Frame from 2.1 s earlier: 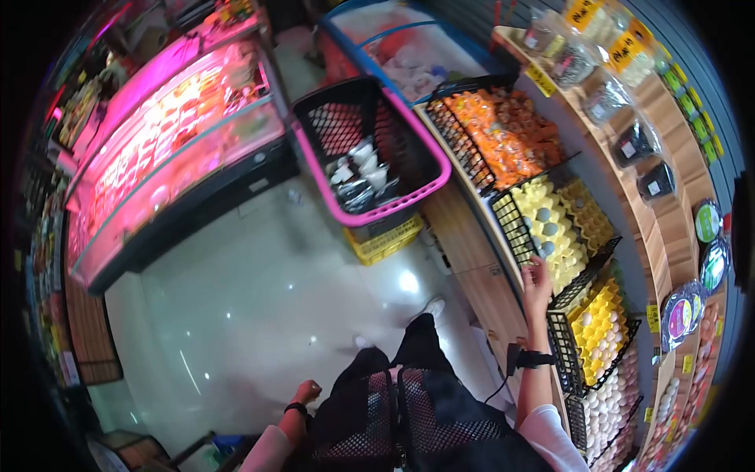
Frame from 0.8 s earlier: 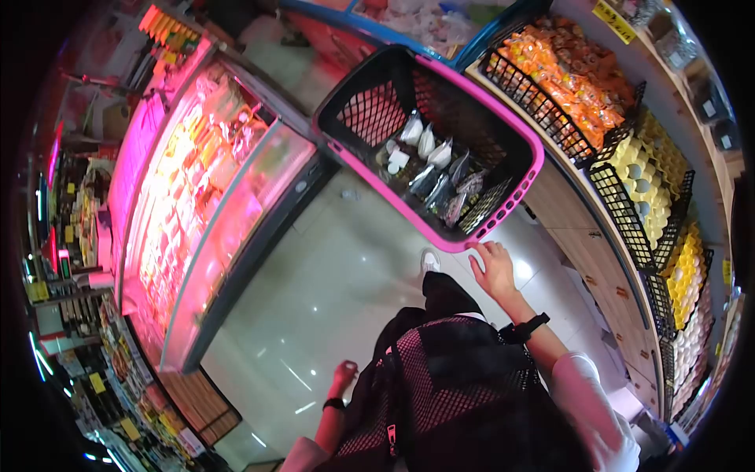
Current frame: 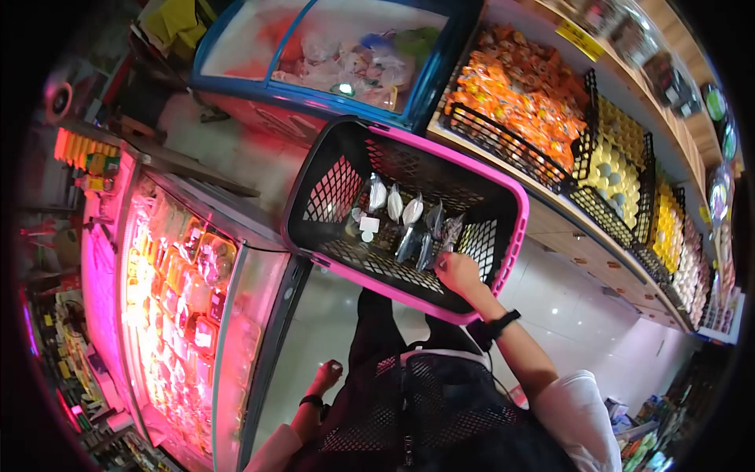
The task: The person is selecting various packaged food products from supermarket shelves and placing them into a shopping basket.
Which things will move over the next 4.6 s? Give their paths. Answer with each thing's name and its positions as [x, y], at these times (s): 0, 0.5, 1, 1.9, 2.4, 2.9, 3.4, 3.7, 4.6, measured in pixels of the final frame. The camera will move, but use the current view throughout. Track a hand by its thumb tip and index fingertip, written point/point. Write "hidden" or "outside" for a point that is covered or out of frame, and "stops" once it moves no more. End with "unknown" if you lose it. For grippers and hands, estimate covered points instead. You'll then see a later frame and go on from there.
clear pouch of black beans: [407, 244] [398, 235] [391, 219] [488, 399] [498, 439] [515, 407] [599, 334] [588, 319] [644, 349]
left hand: [342, 368]/[340, 366] [317, 371]/[316, 368] [300, 298]/[303, 295] [465, 403]/[482, 377] [480, 441]/[506, 428] [508, 424]/[521, 410] [591, 351]/[600, 325] [589, 340]/[589, 313] [643, 358]/[653, 343]
right hand: [435, 268]/[440, 265] [396, 245]/[411, 246] [396, 236]/[397, 235] [489, 428]/[520, 425] [485, 453]/[515, 457] [504, 412]/[522, 408] [602, 348]/[617, 337] [592, 330]/[603, 317] [641, 358]/[650, 351]

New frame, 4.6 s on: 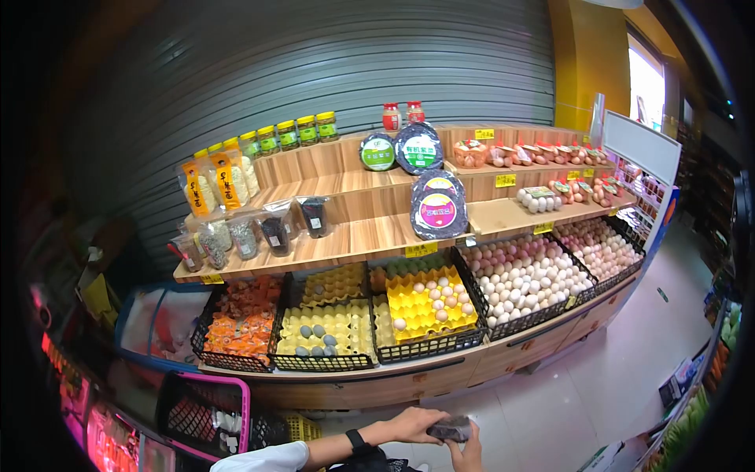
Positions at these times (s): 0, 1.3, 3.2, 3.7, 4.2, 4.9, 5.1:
clear pouch of black beans: [449, 430] [315, 237] [316, 230] stops
left hand: [441, 441]/[449, 417] [303, 357]/[303, 349] outside outside unknown
right hand: [447, 442]/[463, 423] [313, 232]/[318, 218] outside/[451, 468] outside outside outside outside

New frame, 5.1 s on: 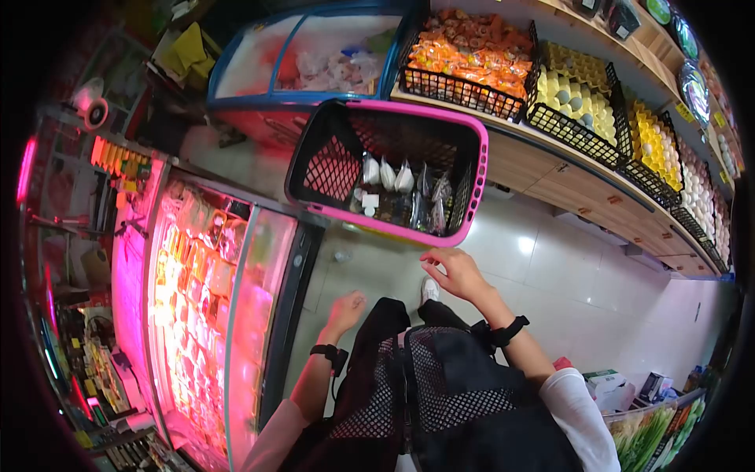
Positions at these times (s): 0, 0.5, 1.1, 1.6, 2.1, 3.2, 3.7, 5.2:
clear pouch of black beans: [419, 211] [419, 211] [425, 212] [373, 167] [422, 216] [533, 332] [598, 225] [674, 223]
left hand: [361, 303]/[361, 303] [329, 319]/[330, 322] [306, 306]/[306, 308] [333, 198]/[335, 191] [412, 235]/[425, 209] [520, 339]/[536, 329] [592, 241]/[596, 217] [675, 233]/[675, 213]
right hand: [430, 266]/[431, 260] [418, 199]/[427, 198] [426, 218]/[432, 219] [388, 180]/[388, 178] [447, 228]/[465, 213] [526, 340]/[551, 340] [601, 234]/[618, 218] [676, 232]/[683, 217]

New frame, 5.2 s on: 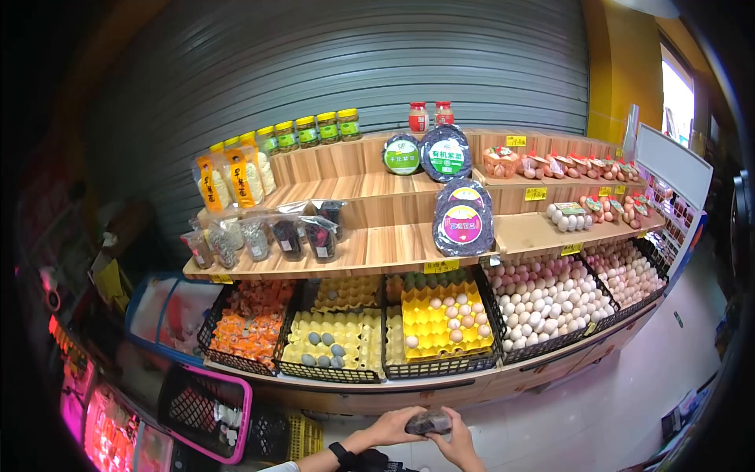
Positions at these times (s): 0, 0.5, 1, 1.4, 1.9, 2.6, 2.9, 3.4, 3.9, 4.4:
clear pouch of black beans: [429, 422] [408, 368] [374, 223] stops
left hand: [425, 436]/[426, 412] [393, 383]/[395, 352] [315, 370]/[319, 362] [303, 370]/[304, 363] [320, 387]/[319, 380] [449, 450]/[449, 446] outside outside outside outside
right hand: [425, 435]/[443, 410] [407, 369]/[419, 346] [379, 221]/[384, 205] [376, 217]/[381, 201] [441, 307]/[447, 294] [476, 471]/[475, 466] outside outside outside outside

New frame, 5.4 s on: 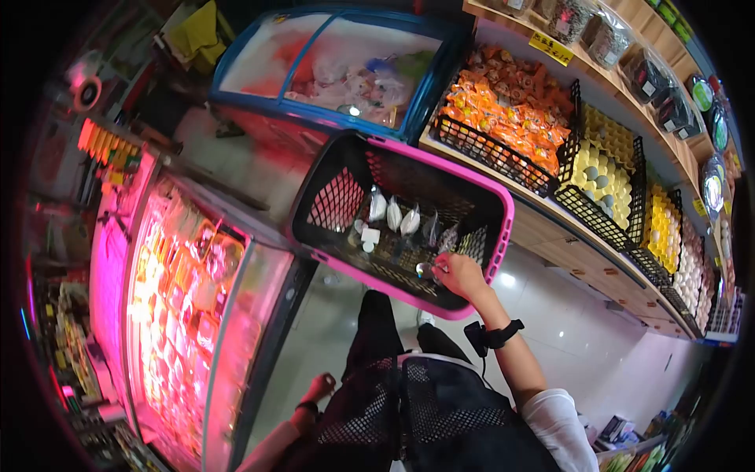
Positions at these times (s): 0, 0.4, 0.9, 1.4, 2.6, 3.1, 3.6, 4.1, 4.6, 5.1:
clear pouch of striped seeds: [429, 270] [432, 259] [427, 270] [393, 232] [468, 432] [499, 386] [562, 298] [557, 292] [637, 329] [631, 337]
left hand: [331, 369]/[331, 371] [308, 355]/[307, 355] [296, 303]/[297, 302] [323, 221]/[329, 222] [451, 432]/[473, 424] [485, 399]/[498, 387] [557, 319]/[567, 298] [557, 309]/[554, 290] [635, 339]/[641, 323] [636, 347]/[635, 334]
right hand: [433, 265]/[440, 260] [442, 261]/[448, 263] [434, 269]/[441, 272] [399, 238]/[404, 241] [460, 447]/[483, 455] [488, 402]/[516, 398] [571, 318]/[592, 297] [571, 309]/[582, 287] [639, 341]/[654, 329] [633, 349]/[641, 339]

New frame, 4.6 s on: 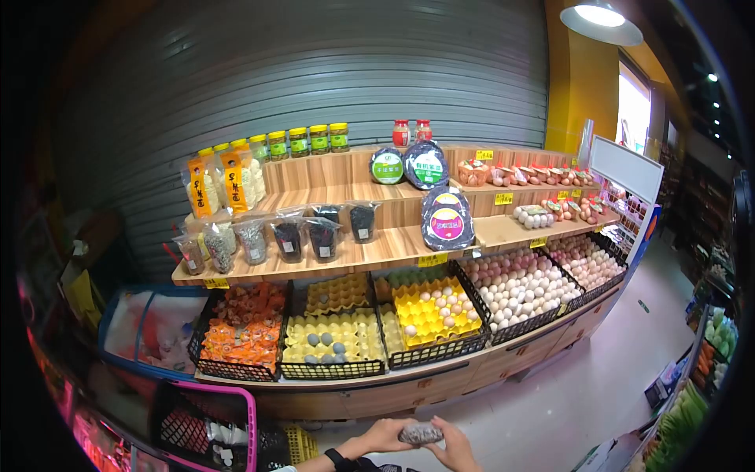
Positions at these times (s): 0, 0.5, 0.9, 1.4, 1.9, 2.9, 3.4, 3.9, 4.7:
clear pouch of striped seeds: [421, 434] [444, 438] [401, 359] [363, 226] [356, 234] [364, 239] stops
left hand: [416, 447]/[418, 428] [440, 447]/[438, 435] [392, 376]/[391, 353] [341, 362]/[344, 355] [341, 366]/[343, 360] outside outside unknown
right hand: [424, 444]/[435, 421] [447, 447]/[453, 432] [406, 360]/[413, 340] [372, 228]/[376, 212] [366, 232]/[367, 212] [482, 465]/[480, 460] outside outside outside

